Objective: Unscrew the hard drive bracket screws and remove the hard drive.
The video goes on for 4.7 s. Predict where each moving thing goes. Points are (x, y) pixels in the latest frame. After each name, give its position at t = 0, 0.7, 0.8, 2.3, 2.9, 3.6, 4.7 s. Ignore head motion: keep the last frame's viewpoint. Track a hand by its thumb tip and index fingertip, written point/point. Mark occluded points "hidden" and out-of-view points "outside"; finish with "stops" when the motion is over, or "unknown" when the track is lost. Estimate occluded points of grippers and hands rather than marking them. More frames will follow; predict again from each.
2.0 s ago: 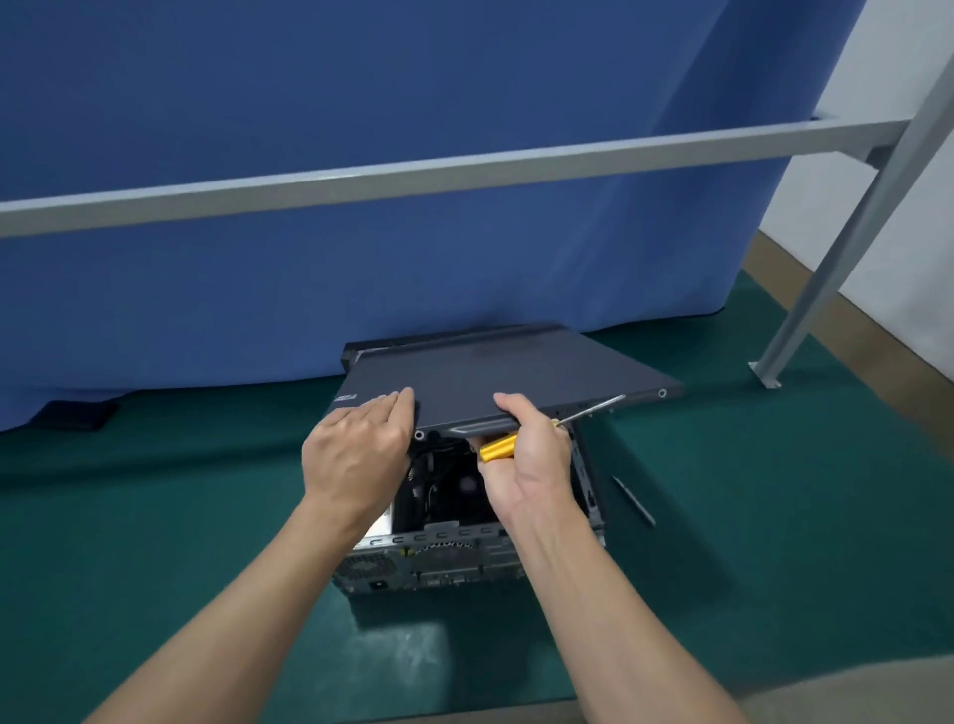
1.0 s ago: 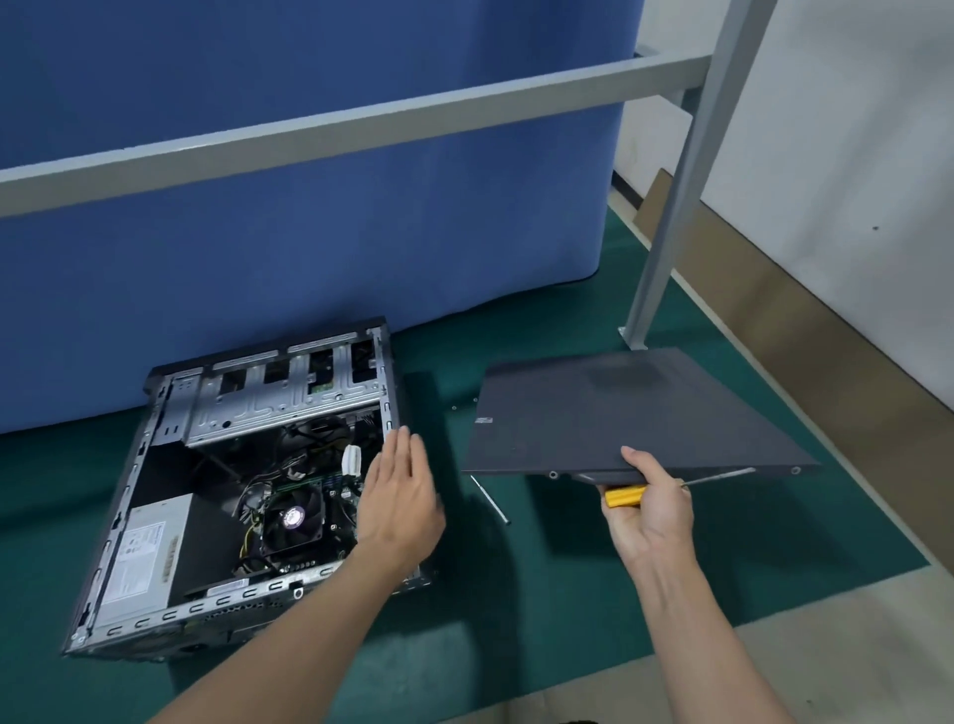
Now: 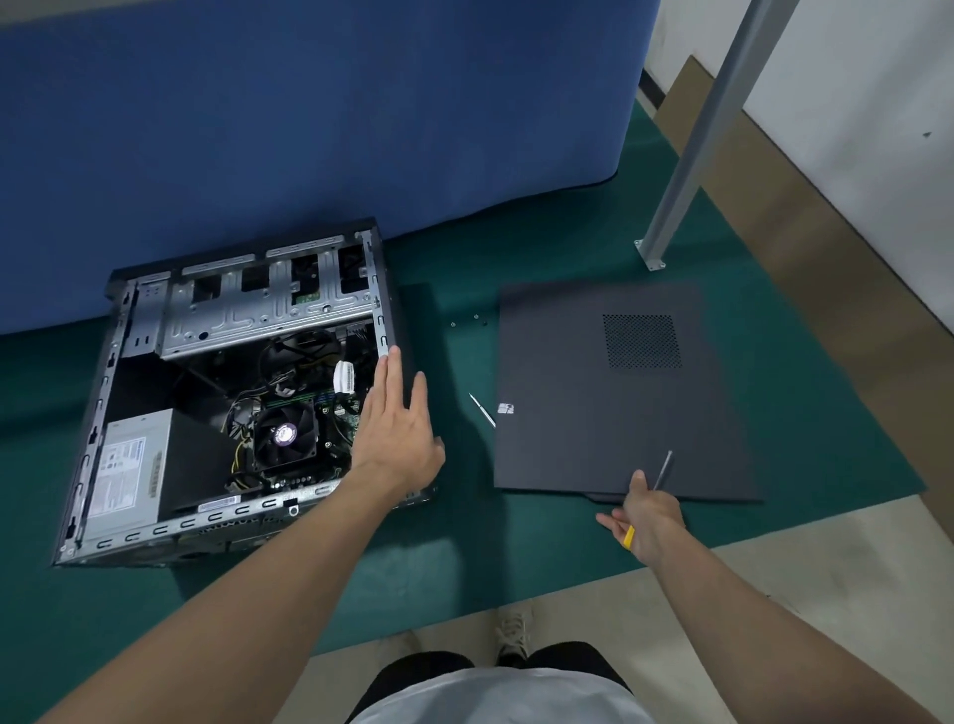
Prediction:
yellow-handled screwdriver: (642, 512) (515, 376) (474, 344) (333, 248) (330, 252) (346, 251) (339, 254)
left hand: (438, 427)/(414, 363) (417, 386)/(390, 337) (398, 372)/(371, 325) (390, 347)/(343, 298) stops
right hand: (639, 474)/(629, 499) (519, 393)/(510, 395) (479, 357)/(475, 361) (338, 231)/(339, 225) (338, 235)/(331, 224) (351, 236)/(356, 227) (327, 230)/(338, 224)

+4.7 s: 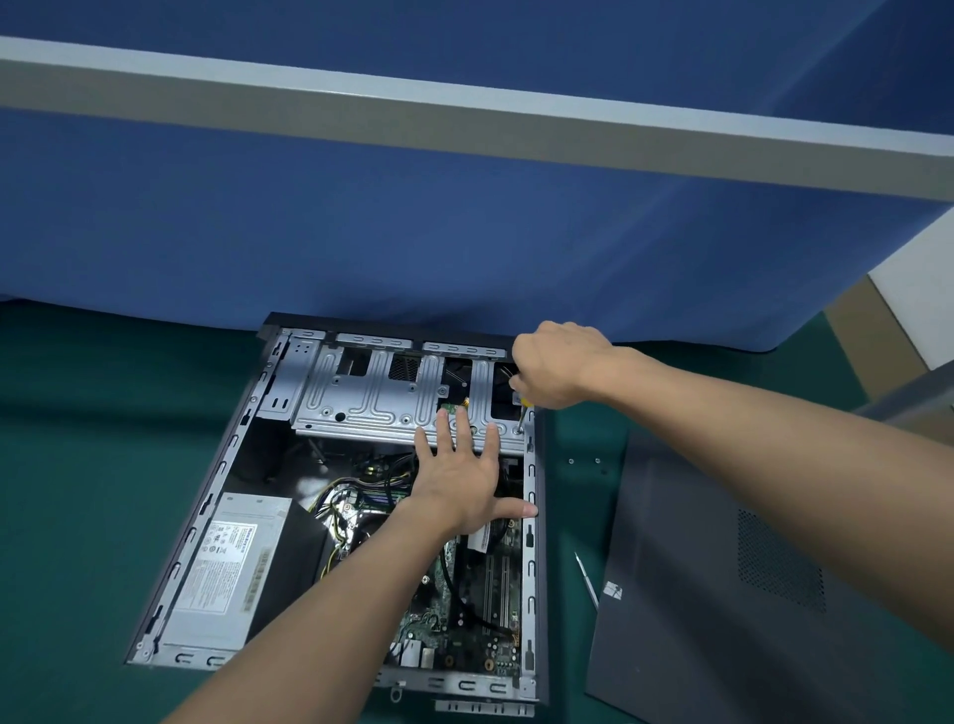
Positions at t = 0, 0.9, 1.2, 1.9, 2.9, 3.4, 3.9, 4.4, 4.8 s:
left hand: (534, 506)/(488, 419) (534, 505)/(488, 421) (533, 505)/(487, 419) (534, 506)/(488, 419) (534, 505)/(488, 419) (534, 505)/(487, 420) (534, 505)/(488, 419) (510, 427)/(505, 415) (517, 427)/(511, 413)
right hand: (518, 369)/(540, 375) (515, 375)/(543, 378) (495, 368)/(545, 376) (531, 381)/(525, 381) (502, 368)/(550, 379) (516, 371)/(534, 374) (521, 380)/(524, 378) (507, 360)/(543, 370) (530, 377)/(519, 373)

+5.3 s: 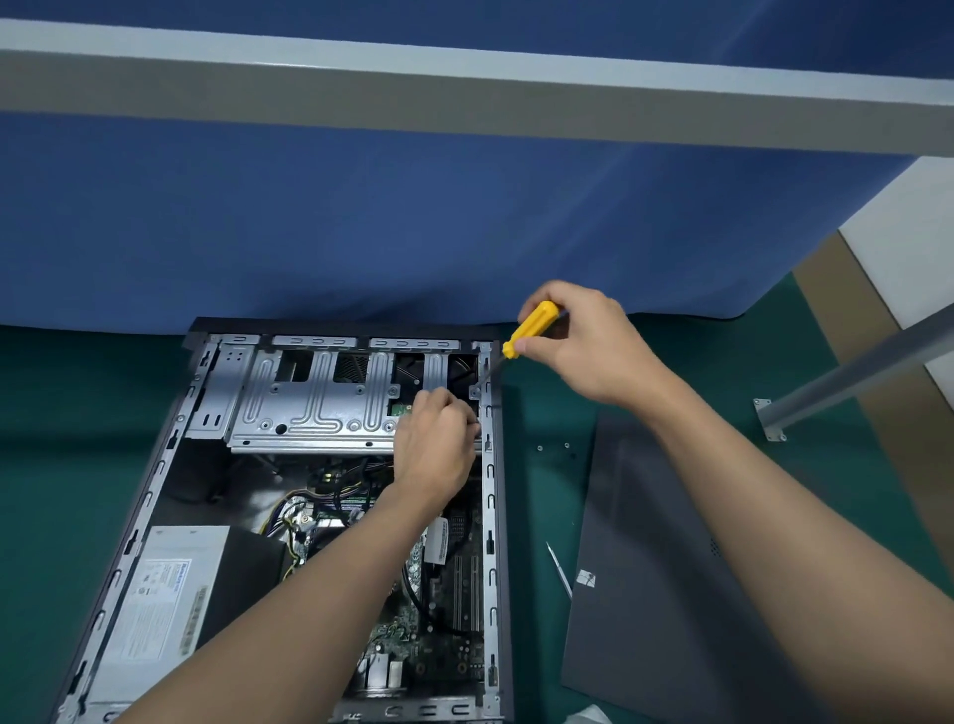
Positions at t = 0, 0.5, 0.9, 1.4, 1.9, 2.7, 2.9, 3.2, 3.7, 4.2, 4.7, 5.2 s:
yellow-handled screwdriver: (514, 345) (591, 349) (603, 375) (559, 426) (546, 440) (519, 351) (447, 327) (398, 337) (387, 342) (375, 351) (381, 354) (370, 352)
small silver screw: (475, 418) (477, 409) (478, 401) (511, 411) (510, 422) (509, 437) (509, 437) hidden hidden hidden hidden hidden
left hand: (473, 417)/(469, 413) (470, 416)/(464, 416) (475, 396)/(479, 402) (506, 408)/(512, 415) (448, 411)/(382, 372) (441, 415)/(381, 370) (416, 422)/(379, 368) stops
right hand: (513, 341)/(522, 325) (596, 332)/(613, 340) (580, 371)/(581, 368) (522, 415)/(510, 405) (532, 443)/(531, 448) (490, 313)/(502, 320) (437, 298)/(451, 298) (394, 312)/(399, 308) (378, 320)/(391, 319) (378, 325)/(387, 326) (352, 339)/(395, 331) (383, 338)/(393, 336)

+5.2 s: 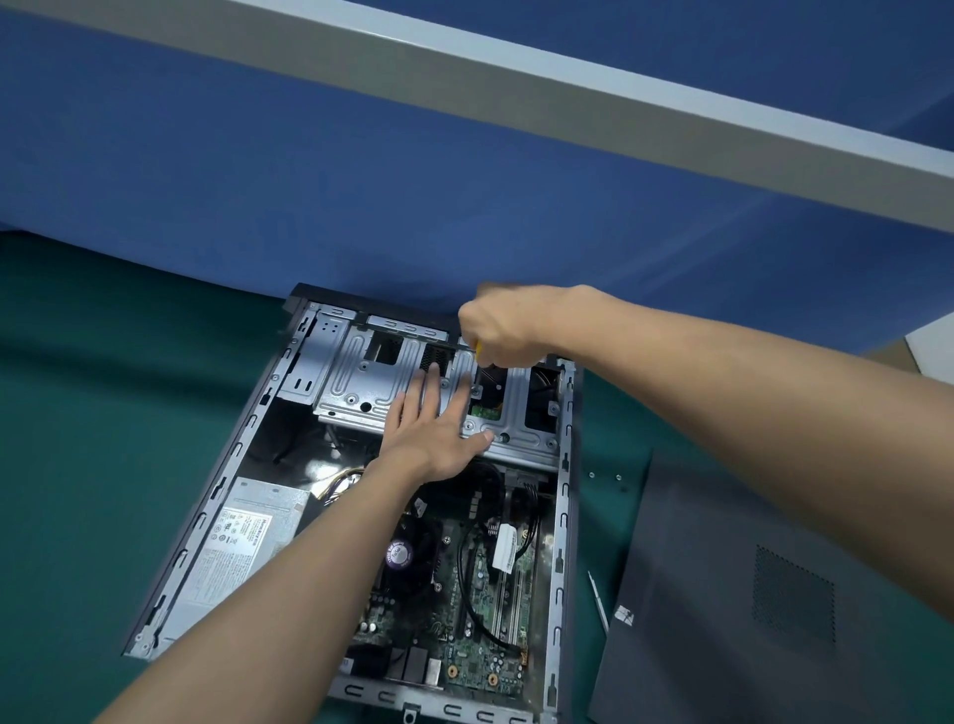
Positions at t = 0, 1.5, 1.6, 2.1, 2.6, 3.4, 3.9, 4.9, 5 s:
right hand: (492, 340)/(509, 340) (489, 335)/(506, 338) (490, 344)/(487, 346) (490, 344)/(492, 345) (465, 339)/(500, 337) (476, 341)/(491, 337) (460, 336)/(502, 339) (482, 328)/(506, 332) (489, 335)/(491, 340)

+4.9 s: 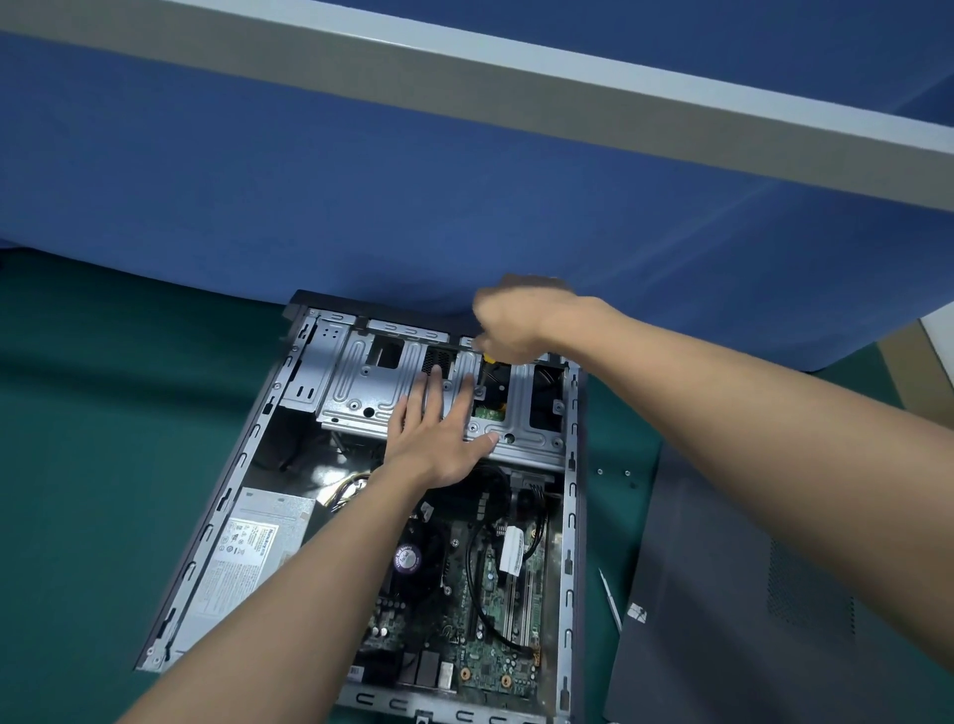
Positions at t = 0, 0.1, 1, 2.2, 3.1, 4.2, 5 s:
yellow-handled screwdriver: (490, 357) (485, 351) (486, 352) (488, 349) (495, 354) (490, 341) (589, 342)
left hand: (497, 430)/(469, 370) (497, 430)/(469, 370) (496, 429)/(468, 370) (495, 430)/(467, 370) (496, 429)/(468, 369) (470, 395)/(471, 379) (470, 394)/(474, 387)
right hand: (482, 329)/(506, 333) (490, 336)/(491, 340) (485, 343)/(490, 342) (484, 334)/(503, 336) (476, 322)/(517, 330) (491, 338)/(485, 333) (580, 341)/(592, 337)

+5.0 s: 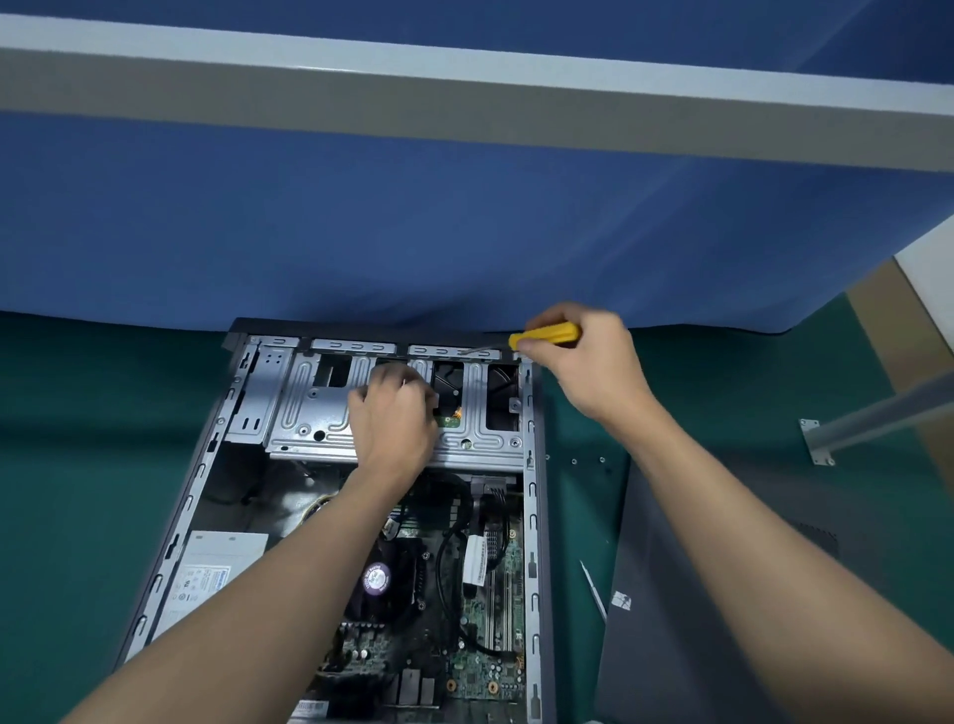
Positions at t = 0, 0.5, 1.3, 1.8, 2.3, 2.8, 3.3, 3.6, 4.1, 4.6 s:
yellow-handled screwdriver: (520, 340) (618, 387) (632, 465) (645, 464) (627, 468) (639, 498) (555, 553) (554, 558) hidden hidden
small silver screw: hidden hidden (570, 435) (578, 447) (584, 457) (590, 465) stops
hard drive with green circuit board: (449, 418) (449, 418) (449, 418) (449, 418) (449, 418) (449, 418) (449, 418) (446, 421) (463, 490) (470, 546)
left hand: (422, 404)/(427, 395) (426, 393)/(419, 394) (581, 433)/(589, 444) (553, 424)/(543, 412) (536, 438)/(514, 391) (535, 440)/(511, 394) (430, 481)/(420, 470) (458, 491)/(438, 471) (456, 515)/(440, 485) (469, 539)/(447, 527)
right hand: (515, 339)/(526, 334) (617, 365)/(622, 375) (594, 455)/(594, 441) (614, 450)/(619, 456) (608, 463)/(603, 468) (624, 480)/(625, 475) (577, 546)/(566, 543) (564, 478)/(558, 496) (539, 451)/(543, 464) (538, 453)/(538, 472)

